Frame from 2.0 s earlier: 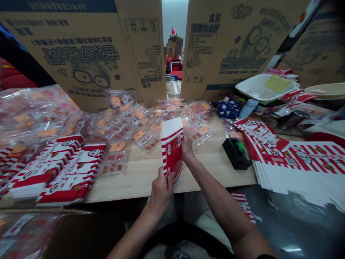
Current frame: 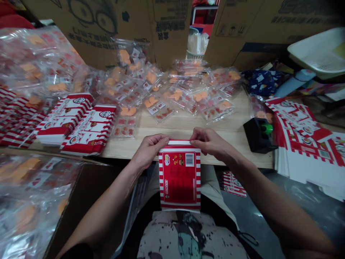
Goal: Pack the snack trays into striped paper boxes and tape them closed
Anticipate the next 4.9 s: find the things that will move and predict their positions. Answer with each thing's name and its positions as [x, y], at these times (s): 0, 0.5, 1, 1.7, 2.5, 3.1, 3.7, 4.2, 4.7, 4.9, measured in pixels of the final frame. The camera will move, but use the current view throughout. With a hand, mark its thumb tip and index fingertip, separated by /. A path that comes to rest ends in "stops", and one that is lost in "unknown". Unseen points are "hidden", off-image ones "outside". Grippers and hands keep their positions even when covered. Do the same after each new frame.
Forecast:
red and white striped paper box: [180, 176] [180, 174] [209, 125] [213, 124] [209, 128] [201, 124] [191, 151] [165, 133] stops
left hand: [172, 140]/[172, 142] [175, 146]/[175, 143] [196, 118]/[206, 111] [203, 123]/[213, 117] [206, 132]/[213, 124] [210, 122]/[206, 119] [171, 128]/[170, 127] [151, 130]/[147, 125] [171, 146]/[165, 128] [170, 147]/[165, 128]
right hand: [189, 145]/[192, 144] [193, 148]/[192, 146] [272, 139]/[274, 140] unknown

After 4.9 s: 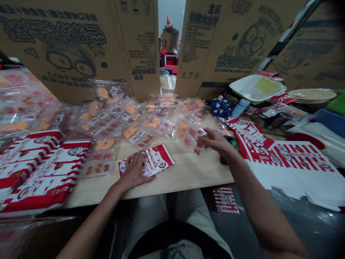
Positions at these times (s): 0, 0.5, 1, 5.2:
red and white striped paper box: [147, 163] [143, 169] [149, 161] [155, 163]
clear wrapped snack tray: [190, 135] [182, 160] [182, 147] [131, 140]
left hand: [153, 178]/[147, 157] [147, 187]/[147, 156] [143, 185]/[138, 150] [130, 149]/[140, 151]
right hand: [200, 140]/[197, 137] [190, 179]/[186, 158] [191, 170]/[184, 147] [141, 118]/[151, 113]

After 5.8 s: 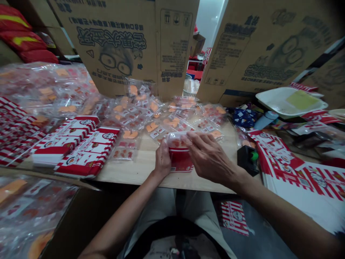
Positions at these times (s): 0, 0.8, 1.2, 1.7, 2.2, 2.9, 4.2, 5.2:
red and white striped paper box: [181, 156] [189, 160] [189, 153] [188, 157] [188, 159] [190, 164] [186, 166] [184, 166]
left hand: [164, 144]/[172, 141] [172, 145]/[165, 147] [173, 142]/[171, 141] [177, 148]/[181, 143] [188, 157]/[183, 141] [170, 153]/[180, 145] [182, 163]/[180, 153] [167, 155]/[176, 154]
right hand: [191, 152]/[181, 140] [213, 164]/[214, 146] [206, 156]/[208, 145] [204, 152]/[205, 140] [205, 157]/[202, 142] [213, 163]/[195, 150] [204, 166]/[193, 155] [199, 170]/[183, 161]

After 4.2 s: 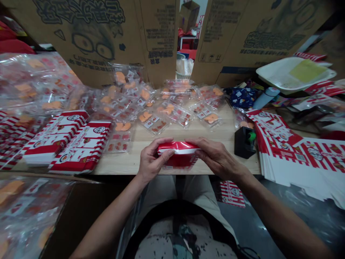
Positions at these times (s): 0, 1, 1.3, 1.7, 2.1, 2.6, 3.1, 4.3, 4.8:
red and white striped paper box: [178, 154] [174, 154] [173, 154] [172, 154] [173, 153] [173, 155] [174, 155] [182, 176] [185, 173]
left hand: [173, 151]/[171, 141] [154, 144]/[166, 143] [170, 150]/[166, 136] [169, 154]/[171, 141] [173, 150]/[166, 129] [168, 146]/[167, 139] [163, 138]/[164, 134] [171, 159]/[169, 152] [171, 159]/[172, 160]
right hand: [196, 152]/[184, 142] [191, 157]/[173, 149] [182, 151]/[174, 143] [186, 150]/[173, 140] [182, 148]/[173, 141] [181, 149]/[170, 139] [183, 138]/[167, 132] [186, 156]/[179, 151] [196, 167]/[195, 151]

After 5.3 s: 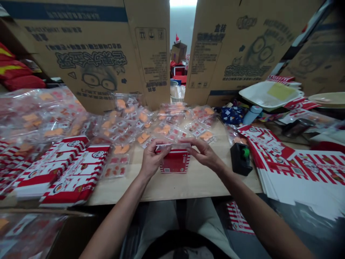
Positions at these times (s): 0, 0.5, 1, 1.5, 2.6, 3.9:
red and white striped paper box: [175, 158] [176, 161] [175, 161] [175, 162] [177, 166] [178, 166]
left hand: [171, 149]/[168, 146] [160, 147]/[167, 142] [158, 155]/[163, 156] [172, 158]/[173, 148] [168, 159]/[170, 151] [168, 162]/[172, 155]
right hand: [186, 151]/[179, 147] [189, 150]/[180, 146] [190, 151]/[181, 154] [187, 158]/[178, 147] [190, 157]/[178, 153] [197, 164]/[191, 163]

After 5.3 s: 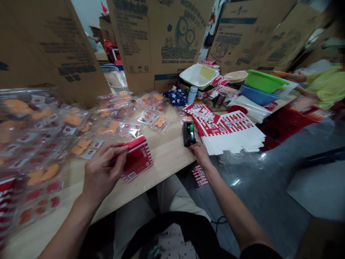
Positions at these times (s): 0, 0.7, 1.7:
red and white striped paper box: [135, 158] [129, 161] [117, 178]
left hand: [127, 155]/[130, 151] [124, 167]/[126, 158] [128, 201]/[133, 194]
right hand: [192, 146]/[191, 149] [127, 159]/[138, 140] [164, 156]/[162, 151]

